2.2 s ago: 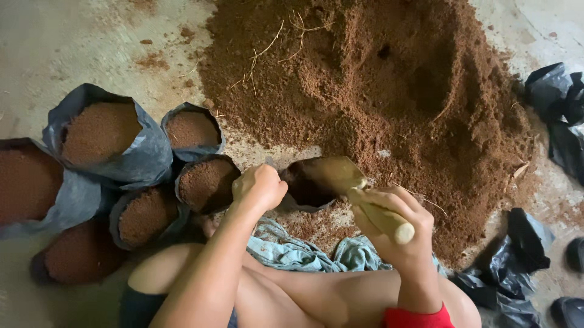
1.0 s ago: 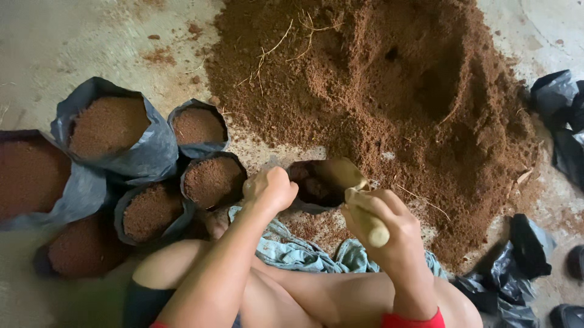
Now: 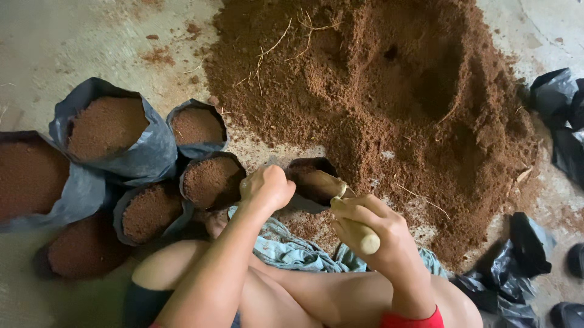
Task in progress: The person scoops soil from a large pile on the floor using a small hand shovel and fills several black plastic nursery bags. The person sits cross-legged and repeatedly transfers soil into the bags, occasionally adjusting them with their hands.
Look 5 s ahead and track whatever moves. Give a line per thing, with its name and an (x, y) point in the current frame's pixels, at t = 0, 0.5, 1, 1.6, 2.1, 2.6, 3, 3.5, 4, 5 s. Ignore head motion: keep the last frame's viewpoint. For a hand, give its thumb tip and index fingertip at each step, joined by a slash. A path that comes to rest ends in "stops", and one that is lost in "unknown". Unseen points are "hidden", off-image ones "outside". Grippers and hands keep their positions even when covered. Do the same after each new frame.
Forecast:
small hand shovel with wooden handle: (338, 196) (440, 166) (465, 199) (417, 184) (436, 184) (393, 179) (363, 185) (348, 189) (338, 190) (347, 190)
right hand: (335, 228)/(334, 211) (472, 173)/(485, 177) (493, 202)/(505, 206) (439, 181)/(444, 182) (481, 188)/(484, 190) (438, 176)/(443, 173) (366, 208)/(370, 198) (343, 204)/(352, 190) (332, 220)/(329, 206) (342, 209)/(349, 195)

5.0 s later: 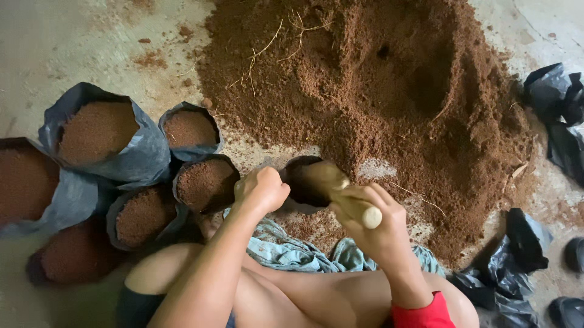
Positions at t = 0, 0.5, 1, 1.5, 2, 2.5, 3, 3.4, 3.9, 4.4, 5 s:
small hand shovel with wooden handle: (338, 190) (409, 165) (401, 144) (383, 171) (400, 142) (393, 165) (417, 147) (418, 134) (387, 113) (383, 129) (403, 158)
left hand: (283, 186)/(274, 187) (284, 187)/(276, 192) (285, 187)/(283, 198) (284, 193)/(277, 201) (285, 193)/(278, 199) (287, 194)/(280, 203) (287, 193)/(278, 202) (283, 191)/(278, 196) (288, 188)/(281, 197) (284, 187)/(278, 194) (283, 193)/(271, 194)
right hand: (333, 208)/(339, 194) (438, 177)/(451, 170) (396, 169)/(395, 160) (381, 201)/(376, 195) (387, 167)/(386, 158) (387, 198)/(384, 187) (406, 167)/(407, 157) (409, 160)/(409, 143) (385, 143)/(382, 128) (385, 164)/(377, 154) (409, 188)/(408, 172)

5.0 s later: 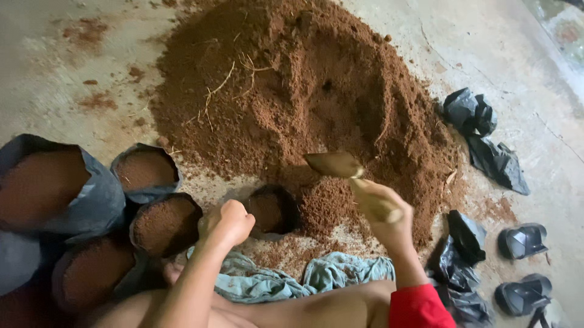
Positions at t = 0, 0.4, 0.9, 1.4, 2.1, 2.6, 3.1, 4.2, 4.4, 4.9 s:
small hand shovel with wooden handle: (354, 179) (393, 204) (372, 201) (369, 202) (365, 197) (331, 203) (307, 214) (306, 215) (352, 193) (390, 199)
left hand: (249, 223)/(237, 226) (247, 222)/(244, 230) (250, 219)/(249, 226) (247, 224)/(247, 236) (248, 216)/(239, 225) (247, 216)/(243, 224) (250, 218)/(245, 224) (251, 219)/(242, 221) (251, 218)/(244, 223) (249, 223)/(244, 227)
right hand: (362, 205)/(359, 190) (417, 200)/(422, 200) (393, 193)/(399, 196) (388, 194)/(392, 201) (397, 189)/(399, 196) (346, 198)/(348, 193) (306, 225)/(311, 212) (306, 233)/(304, 221) (362, 198)/(366, 190) (407, 193)/(410, 194)

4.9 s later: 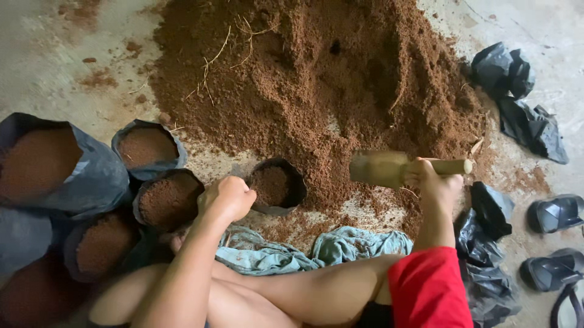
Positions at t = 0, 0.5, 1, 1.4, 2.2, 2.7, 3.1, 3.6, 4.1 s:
small hand shovel with wooden handle: (405, 169) (394, 172) (400, 169) (361, 170) (313, 185) (303, 183) (314, 184) (356, 166) (397, 169)
right hand: (424, 163)/(427, 164) (409, 160)/(421, 166) (432, 160)/(439, 169) (393, 160)/(391, 160) (310, 195)/(316, 184) (300, 204)/(298, 189) (312, 205)/(313, 198) (374, 170)/(375, 159) (414, 163)/(417, 163)

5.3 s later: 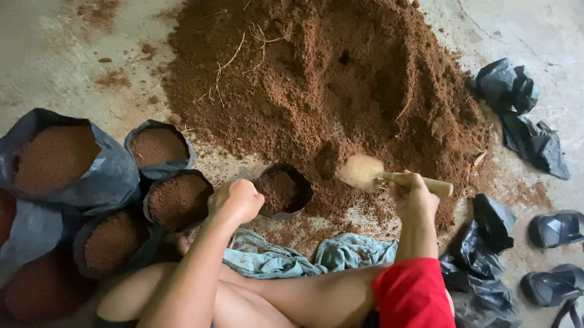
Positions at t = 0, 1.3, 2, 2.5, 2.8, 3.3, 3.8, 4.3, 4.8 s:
small hand shovel with wooden handle: (383, 177) (340, 179) (319, 188) (368, 181) (414, 176) (395, 183) (390, 181) (386, 175) (344, 182)
left hand: (259, 198)/(260, 209) (259, 197)/(251, 202) (258, 198)/(251, 200) (259, 197)/(252, 206) (259, 198)/(250, 217) (259, 199)/(258, 203) (259, 198)/(259, 203) (259, 197)/(252, 208) (261, 184)/(251, 201)
right hand: (406, 172)/(408, 176) (347, 184)/(352, 174) (320, 189)/(324, 183) (391, 173)/(389, 171) (428, 175)/(433, 173) (407, 170)/(418, 177) (410, 173)/(425, 182) (419, 169)/(427, 182) (351, 189)/(356, 180)

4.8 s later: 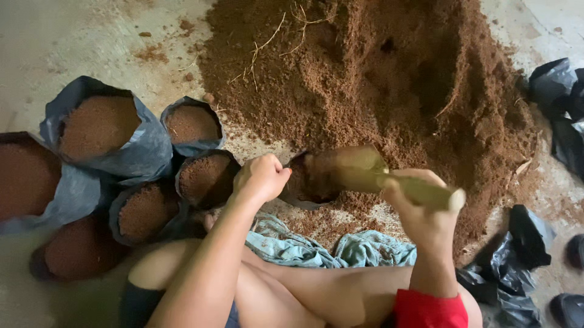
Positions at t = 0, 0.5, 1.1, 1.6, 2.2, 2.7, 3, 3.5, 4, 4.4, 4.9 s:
small hand shovel with wooden handle: (381, 178) (335, 194) (341, 201) (349, 201) (398, 186) (466, 184) (457, 188) (417, 185) (426, 182) (425, 182) (378, 183)
left hand: (290, 171)/(279, 187) (287, 171)/(277, 186) (283, 172)/(279, 186) (282, 173)/(281, 183) (285, 174)/(286, 179) (286, 174)/(287, 179) (288, 174)/(287, 178) (286, 173)/(286, 179) (284, 172)/(285, 181) (285, 177)/(279, 190) (284, 178)/(285, 182)
right hand: (388, 186)/(394, 177) (342, 229)/(333, 217) (335, 226)/(336, 211) (343, 216)/(342, 210) (399, 190)/(409, 183) (474, 180)/(487, 183) (466, 182)/(474, 184) (430, 179)/(440, 182) (451, 177)/(455, 186) (466, 181)/(468, 190) (397, 182)/(404, 176)

